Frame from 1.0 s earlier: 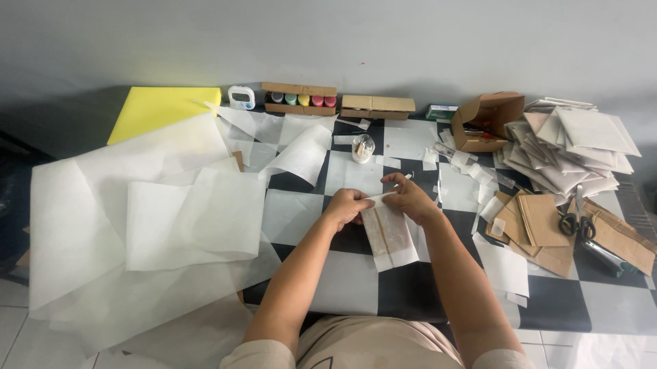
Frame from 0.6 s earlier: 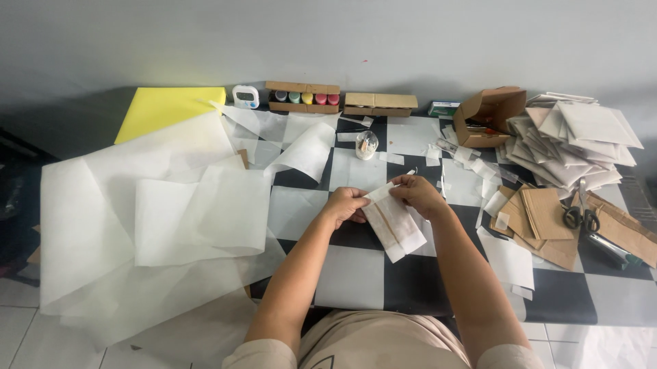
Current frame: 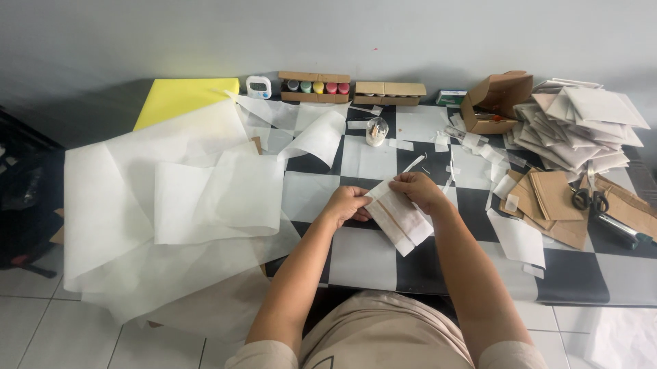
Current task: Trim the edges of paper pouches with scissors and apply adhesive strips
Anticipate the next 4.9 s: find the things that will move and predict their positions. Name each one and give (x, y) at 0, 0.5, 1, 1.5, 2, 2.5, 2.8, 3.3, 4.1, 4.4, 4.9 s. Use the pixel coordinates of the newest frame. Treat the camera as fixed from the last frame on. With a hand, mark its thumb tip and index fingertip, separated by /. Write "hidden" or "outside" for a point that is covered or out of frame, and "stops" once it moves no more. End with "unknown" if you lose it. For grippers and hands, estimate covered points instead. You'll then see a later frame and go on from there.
white paper pouch with brown stripe: (398, 217) (401, 220) (395, 209) (389, 175) (411, 185) (401, 191) (403, 199) (405, 198) (406, 194) stops
left hand: (372, 199)/(374, 194) (375, 209)/(375, 203) (371, 198)/(372, 195) (369, 182)/(364, 176) (380, 172)/(389, 173) (391, 175)/(390, 175) (393, 176)/(391, 180) (391, 175)/(390, 177) (394, 181)/(391, 170) (390, 181)/(382, 162) (390, 180)/(386, 168)
right hand: (391, 186)/(391, 185) (393, 189)/(394, 189) (391, 182)/(392, 176) (427, 170)/(430, 168) (425, 179)/(430, 169) (423, 169)/(423, 171) (420, 174)/(421, 180) (416, 175)/(420, 181) (426, 170)/(422, 166) (424, 174)/(424, 158) (424, 175)/(423, 161)

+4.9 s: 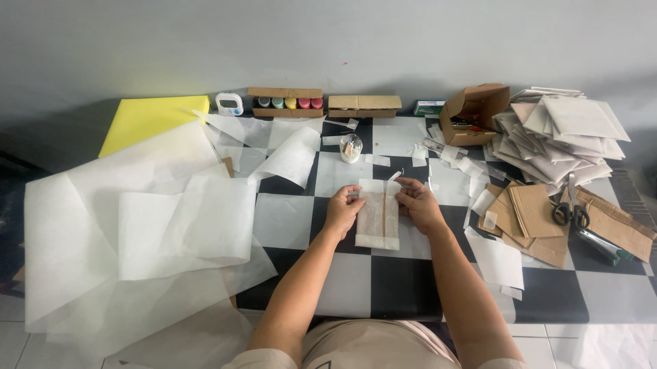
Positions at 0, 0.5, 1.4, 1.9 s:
white paper pouch with brown stripe: (378, 213) (377, 216) (354, 243) (351, 239)
left hand: (363, 200)/(359, 187) (363, 202)/(356, 185) (341, 226)/(336, 205) (339, 229)/(336, 212)
right hand: (397, 195)/(396, 179) (394, 198)/(392, 186) (370, 223)/(370, 221) (367, 225)/(368, 226)

